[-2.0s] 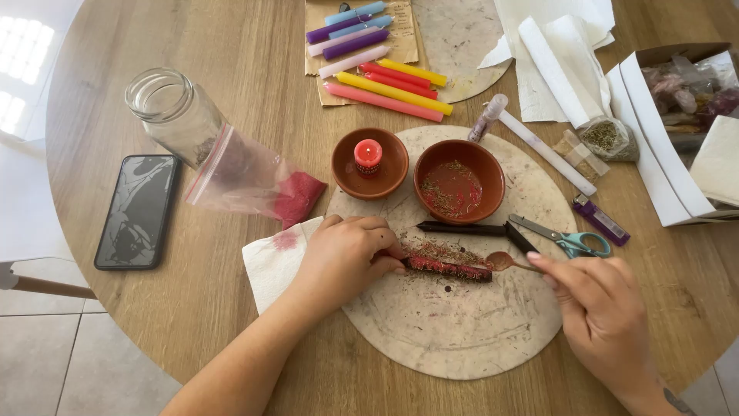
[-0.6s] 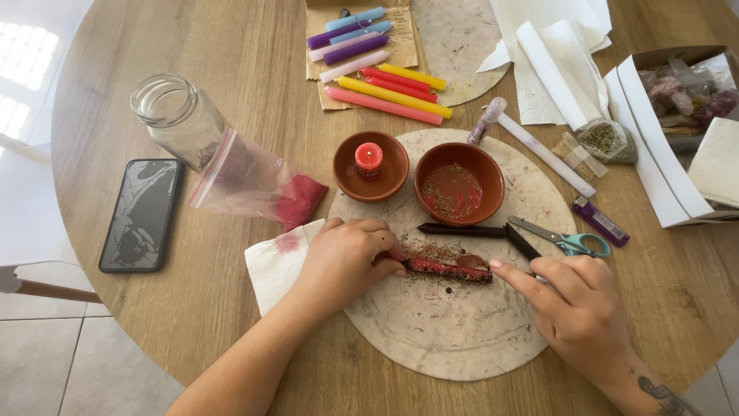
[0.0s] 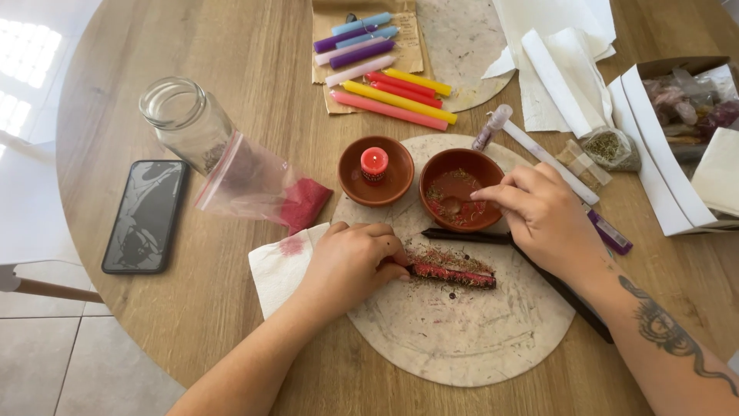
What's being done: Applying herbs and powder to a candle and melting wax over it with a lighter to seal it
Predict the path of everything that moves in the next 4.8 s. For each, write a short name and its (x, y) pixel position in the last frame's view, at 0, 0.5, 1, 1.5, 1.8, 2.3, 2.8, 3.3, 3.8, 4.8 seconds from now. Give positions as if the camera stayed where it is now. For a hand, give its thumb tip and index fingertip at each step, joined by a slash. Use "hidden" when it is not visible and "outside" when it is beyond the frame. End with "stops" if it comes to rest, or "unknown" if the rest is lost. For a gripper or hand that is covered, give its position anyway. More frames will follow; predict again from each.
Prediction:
small gold spoon with white handle: (466, 202) (502, 212) (527, 267) (520, 267) (520, 266) (506, 263) (487, 261) (475, 261) (463, 260) (441, 265)
right hand: (495, 195)/(482, 194) (530, 216)/(511, 208) (559, 278)/(535, 261) (554, 278)/(530, 264) (548, 276)/(533, 257) (545, 273)/(519, 258) (531, 270)/(498, 254) (522, 267)/(490, 249) (512, 265)/(477, 256) (491, 269)/(455, 260)

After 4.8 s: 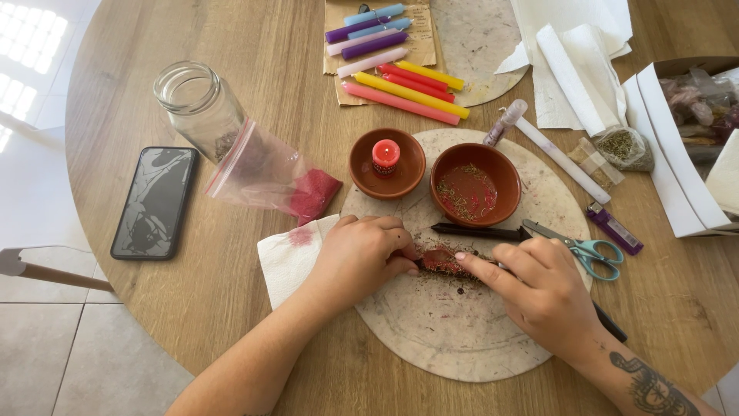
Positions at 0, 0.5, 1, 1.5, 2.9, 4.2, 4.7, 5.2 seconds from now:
small gold spoon with white handle: (450, 260) (488, 177) (492, 197) (483, 242) (519, 263) (531, 270) (530, 269) (499, 261)
right hand: (502, 265)/(465, 255) (523, 184)/(501, 170) (517, 199)/(496, 194) (500, 254)/(489, 211) (550, 271)/(530, 251) (584, 283)/(550, 268) (576, 282)/(549, 266) (546, 272)/(518, 258)

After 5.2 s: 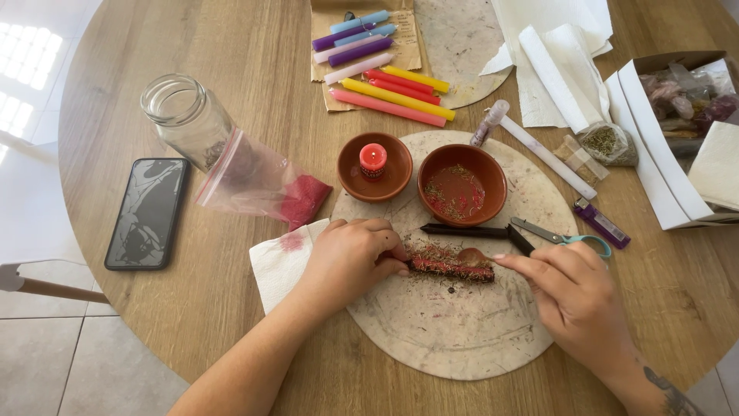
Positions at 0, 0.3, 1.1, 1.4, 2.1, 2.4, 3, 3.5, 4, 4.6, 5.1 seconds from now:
small gold spoon with white handle: (488, 259) (471, 256) (482, 190) (470, 188) stops
long black taper candle: (522, 242) (522, 242) (522, 242) (522, 242) (468, 186) (417, 169) (411, 167) (419, 168) (514, 220) (567, 286) (552, 286)
right hand: (533, 268)/(504, 255) (512, 262)/(483, 243) (500, 197)/(495, 181) (542, 268)/(561, 255) (487, 193)/(487, 164) (449, 171)/(447, 154) (442, 171)/(441, 155) (442, 171)/(443, 155) (528, 226)/(520, 205) (590, 294)/(587, 280) (617, 288)/(586, 280)

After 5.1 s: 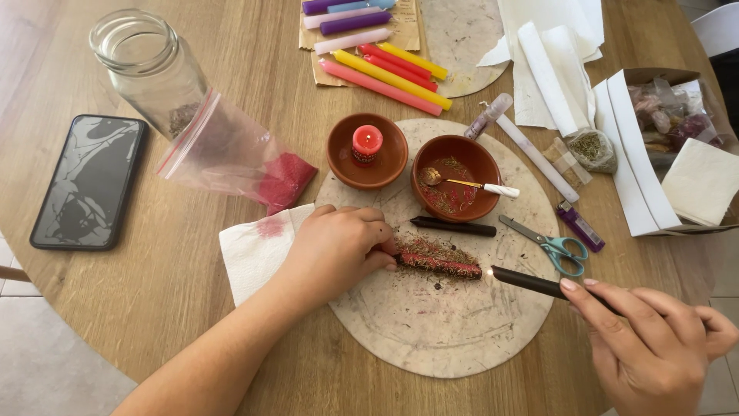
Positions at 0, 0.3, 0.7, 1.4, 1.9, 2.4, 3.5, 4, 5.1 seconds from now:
long black taper candle: (560, 290) (583, 288) (594, 290) (603, 291) (604, 295) (608, 297) (604, 291) stops
right hand: (604, 292)/(575, 282) (600, 291)/(574, 276) (595, 290)/(573, 277) (610, 294)/(579, 276) (619, 293)/(579, 280) (625, 295)/(587, 282) (629, 291)/(588, 278) (625, 291)/(586, 281) (636, 294)/(585, 278)

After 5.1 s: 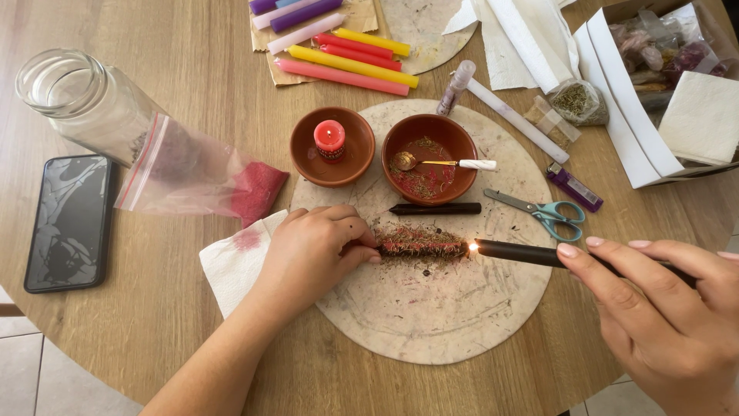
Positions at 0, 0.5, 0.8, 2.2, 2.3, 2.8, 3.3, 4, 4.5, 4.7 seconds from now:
right hand: (627, 260)/(571, 250) (611, 256)/(566, 247) (613, 258)/(563, 246) (607, 258)/(559, 247) (609, 258)/(560, 249) (608, 258)/(562, 249) (604, 256)/(559, 247) (608, 252)/(556, 244) (600, 253)/(554, 244) (602, 256)/(554, 245)

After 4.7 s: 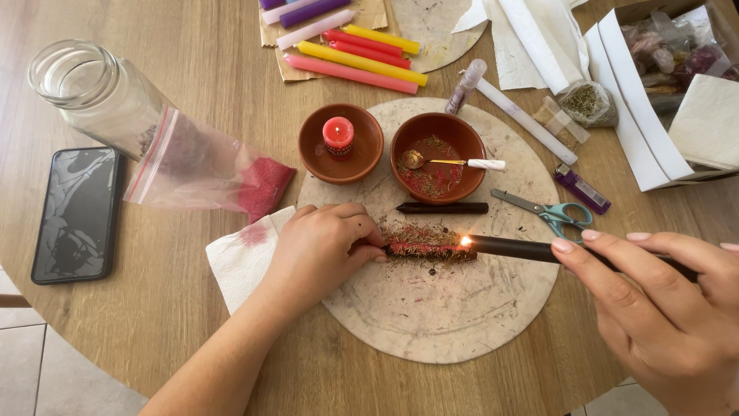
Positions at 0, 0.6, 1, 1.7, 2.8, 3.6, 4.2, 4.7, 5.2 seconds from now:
long black taper candle: (584, 257) (583, 257) (581, 259) (578, 256) (577, 255) (576, 255) (573, 252) stops
right hand: (613, 258)/(565, 246) (609, 257)/(560, 245) (616, 259)/(561, 247) (596, 255)/(555, 242) (598, 256)/(555, 243) (586, 254)/(550, 241) (590, 249)/(549, 239) (590, 251)/(547, 241) (585, 254)/(542, 240)

